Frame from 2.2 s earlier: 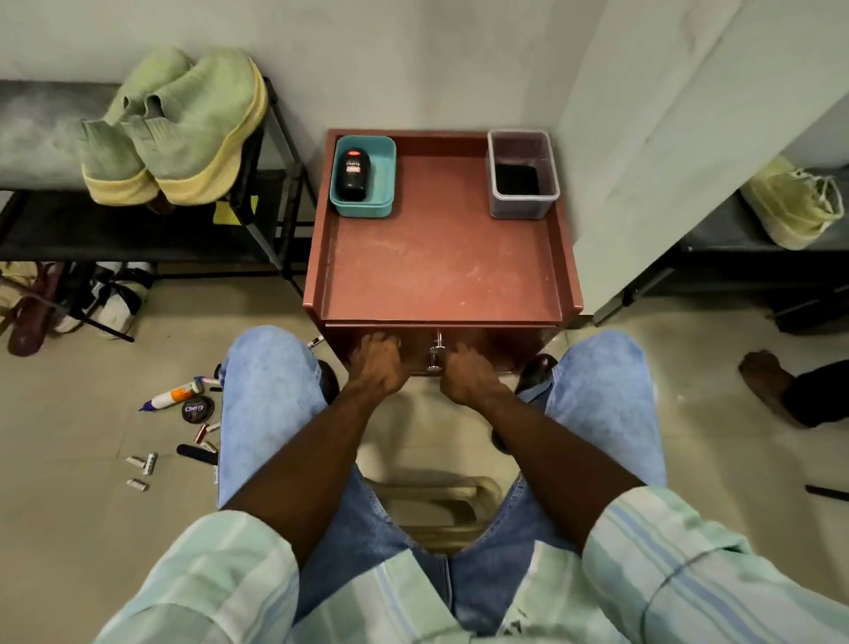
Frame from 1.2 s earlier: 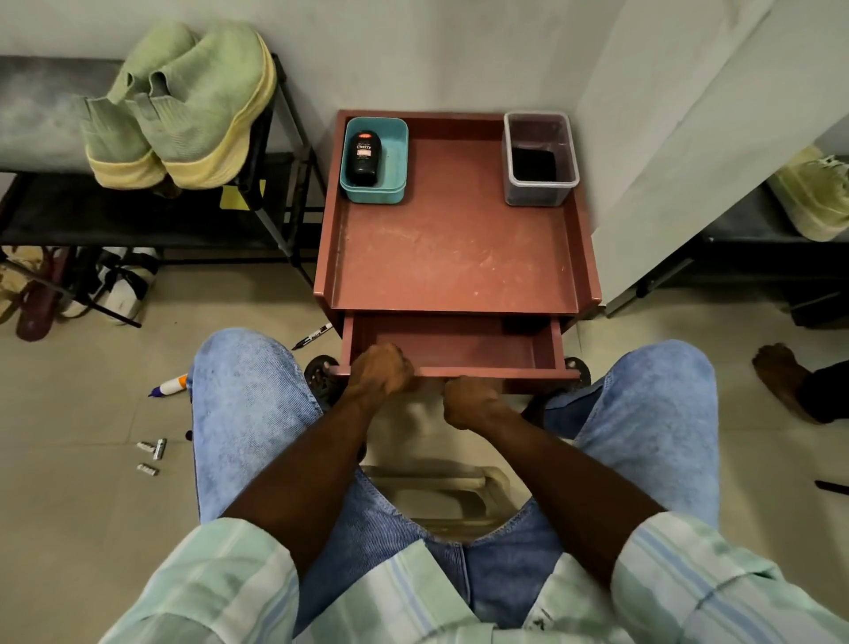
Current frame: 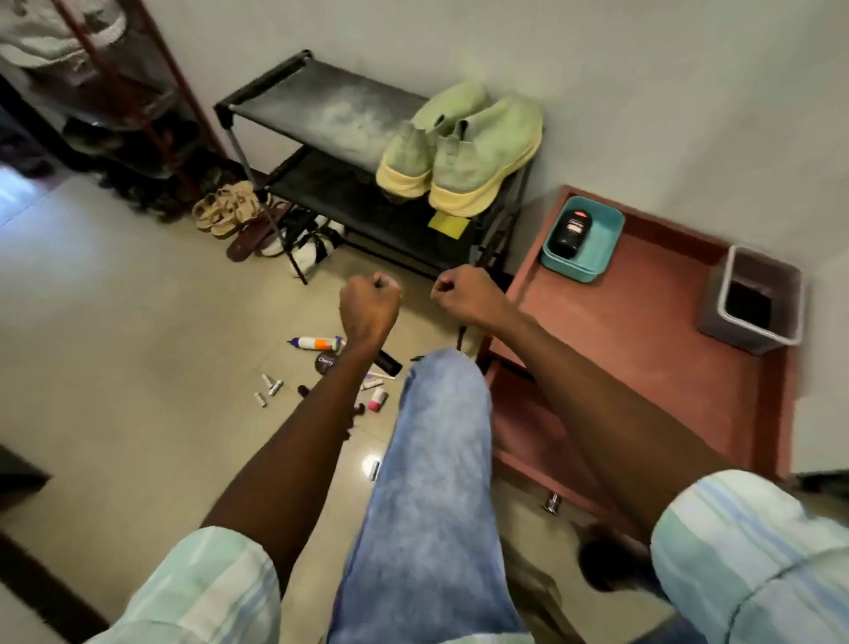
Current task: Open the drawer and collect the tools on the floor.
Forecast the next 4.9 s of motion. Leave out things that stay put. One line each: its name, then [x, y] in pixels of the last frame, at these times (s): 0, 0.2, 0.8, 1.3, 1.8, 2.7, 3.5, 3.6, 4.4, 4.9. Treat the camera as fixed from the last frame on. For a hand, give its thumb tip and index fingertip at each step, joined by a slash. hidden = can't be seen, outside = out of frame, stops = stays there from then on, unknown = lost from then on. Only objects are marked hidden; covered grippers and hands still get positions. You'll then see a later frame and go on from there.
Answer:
black remote control: [386, 361] [386, 361] [386, 361] [372, 354] [378, 353] [376, 347] [381, 336] [383, 333] [459, 290] [665, 410]
white glue bottle with blue cap and orange label: [316, 343] [316, 343] [316, 343] [316, 343] [316, 343] [316, 343] [314, 340] [311, 338] [396, 271] [622, 384]
left hand: [382, 290]/[395, 296] [325, 327]/[333, 333] [345, 360]/[349, 366] [340, 379]/[344, 382] [327, 391]/[328, 395] [341, 357]/[317, 356] [325, 333]/[313, 347] [321, 333]/[312, 346] [397, 288]/[409, 270] [614, 419]/[622, 392]
right hand: [440, 296]/[437, 307] [397, 313]/[399, 322] [401, 340]/[402, 342] [380, 363]/[390, 352] [382, 365]/[390, 357] [383, 360]/[385, 351] [386, 353]/[386, 347] [388, 352]/[387, 346] [461, 283]/[462, 310] [659, 421]/[669, 412]

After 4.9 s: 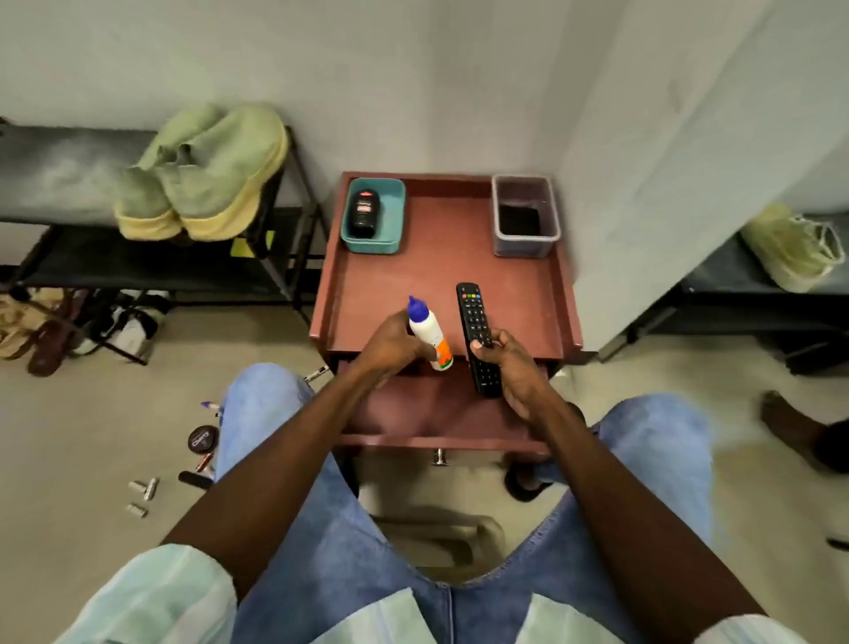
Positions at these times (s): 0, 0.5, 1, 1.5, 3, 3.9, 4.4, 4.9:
black remote control: [478, 339] [498, 403] [513, 405] [516, 392] [524, 389] hidden hidden hidden
white glue bottle with blue cap and orange label: [430, 333] [451, 380] [463, 385] [462, 384] [511, 422] hidden hidden hidden
left hand: [436, 365]/[435, 340] [453, 402]/[455, 386] [466, 409]/[462, 390] [465, 406]/[459, 385] [508, 437]/[507, 426] [253, 323]/[264, 325] [169, 421]/[177, 426] [216, 449]/[221, 453]
right hand: [471, 351]/[478, 340] [498, 410]/[503, 404] [518, 401]/[520, 398] [508, 412]/[502, 400] [534, 412]/[529, 417] [321, 326]/[319, 334] [250, 348]/[254, 355] [273, 375]/[275, 380]

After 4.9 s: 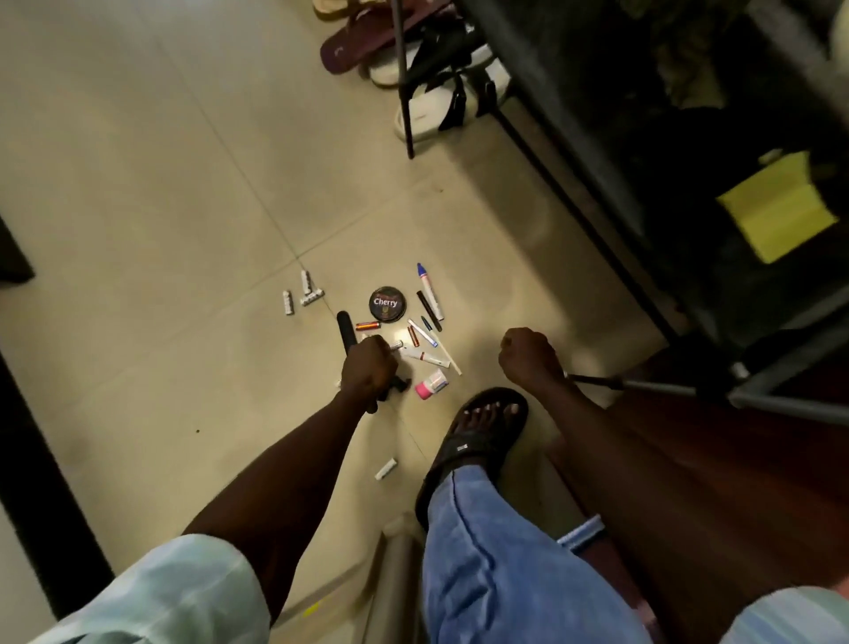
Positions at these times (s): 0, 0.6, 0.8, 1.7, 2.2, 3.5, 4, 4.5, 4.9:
white marker with blue cap: [430, 291] [430, 291] [430, 291] [399, 345] [405, 357] [421, 304] [360, 361] [353, 435] [492, 543]
white pen with dark blue tip: [443, 348] [443, 348] [450, 348] [499, 349] [484, 324] [497, 343] [479, 336] [522, 352] [833, 557]
black-and-white marker: [535, 363] [535, 363] [535, 363] [508, 345] [496, 321] [492, 342] [473, 343] [519, 366] outside
thin black pen: [428, 311] [428, 311] [428, 311] [428, 311] [428, 311] [425, 303] [401, 352] [365, 422] [551, 537]
small white tube with red stripe: [426, 356] [426, 356] [426, 356] [426, 356] [432, 357] [427, 310] [403, 368] [368, 453] [536, 640]
left hand: [385, 358]/[385, 366] [413, 317]/[419, 324] [424, 292]/[420, 300] [424, 350]/[422, 353] [424, 353]/[429, 357] [432, 315]/[422, 321] [375, 356]/[377, 359] [374, 419]/[372, 409] [616, 560]/[669, 587]
right hand: [512, 351]/[506, 353] [447, 353]/[455, 347] [468, 362]/[465, 358] [517, 353]/[518, 348] [492, 339]/[496, 331] [487, 345]/[486, 341] [462, 343]/[474, 350] [502, 352]/[502, 367] outside

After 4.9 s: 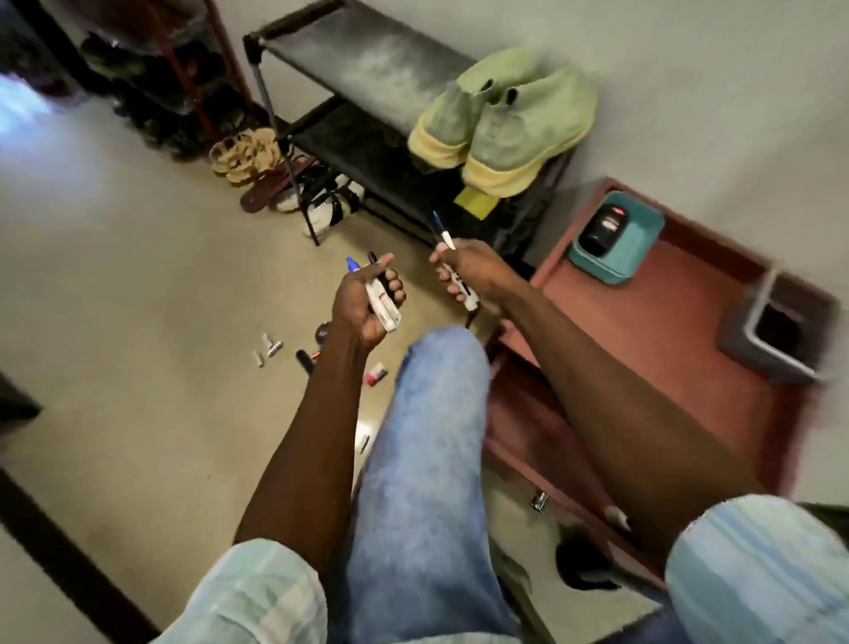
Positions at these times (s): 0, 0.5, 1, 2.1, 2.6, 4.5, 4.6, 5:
white marker with blue cap: [371, 295] [598, 390] [602, 401] [623, 378] stops
white pen with dark blue tip: [452, 255] [673, 464] [648, 492] hidden hidden hidden hidden [606, 486]
black-and-white marker: [458, 281] [657, 464] [649, 519] hidden [613, 505] hidden hidden hidden
thin black pen: [381, 275] [617, 391] [619, 408] [634, 386] [633, 384] stops
small white tube with red stripe: [387, 304] [600, 411] [596, 418] [608, 401] stops
left hand: [394, 268]/[402, 261] [628, 394]/[641, 398] [625, 413]/[638, 417] [645, 387]/[652, 389] [642, 386]/[649, 387] [640, 381]/[648, 381] stops
right hand: [446, 254]/[441, 261] [655, 442]/[643, 454] [637, 484]/[649, 498] unknown

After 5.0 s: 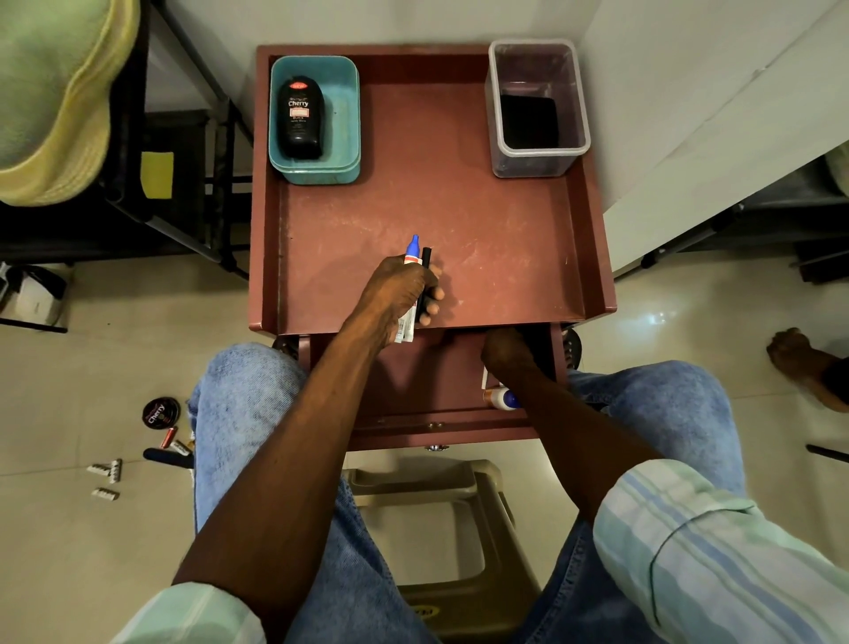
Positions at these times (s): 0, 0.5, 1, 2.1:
white marker with blue cap: [407, 287] [407, 288] [422, 339] [417, 313]
thin black pen: [423, 283] [423, 284] [448, 331] [474, 364]
small white tube with red stripe: [410, 324] [408, 326] [437, 355] [419, 344]
left hand: [428, 283]/[436, 277] [428, 286]/[436, 279] [449, 342]/[466, 331] [437, 318]/[445, 317]
right hand: [487, 337]/[485, 338] [497, 339]/[494, 338] [478, 371]/[478, 378] [471, 363]/[476, 367]

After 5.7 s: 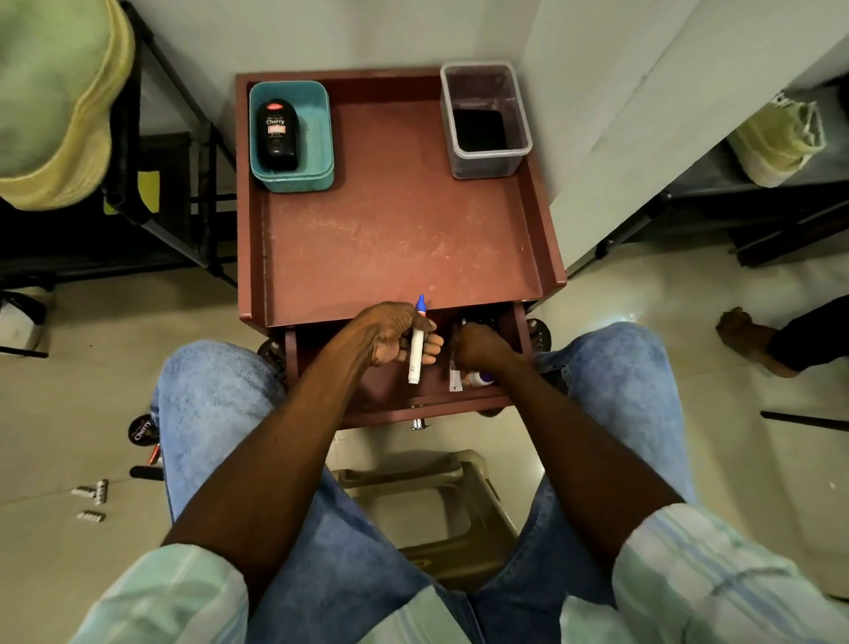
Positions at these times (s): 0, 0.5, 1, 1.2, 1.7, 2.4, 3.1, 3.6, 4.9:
right hand: [454, 360]/[457, 356] [440, 364]/[443, 371] [424, 369]/[431, 367] [437, 355]/[443, 351] [443, 350]/[447, 346] [431, 348]/[436, 347] [330, 268]/[335, 272] [63, 384]/[80, 383] [187, 416]/[187, 408]

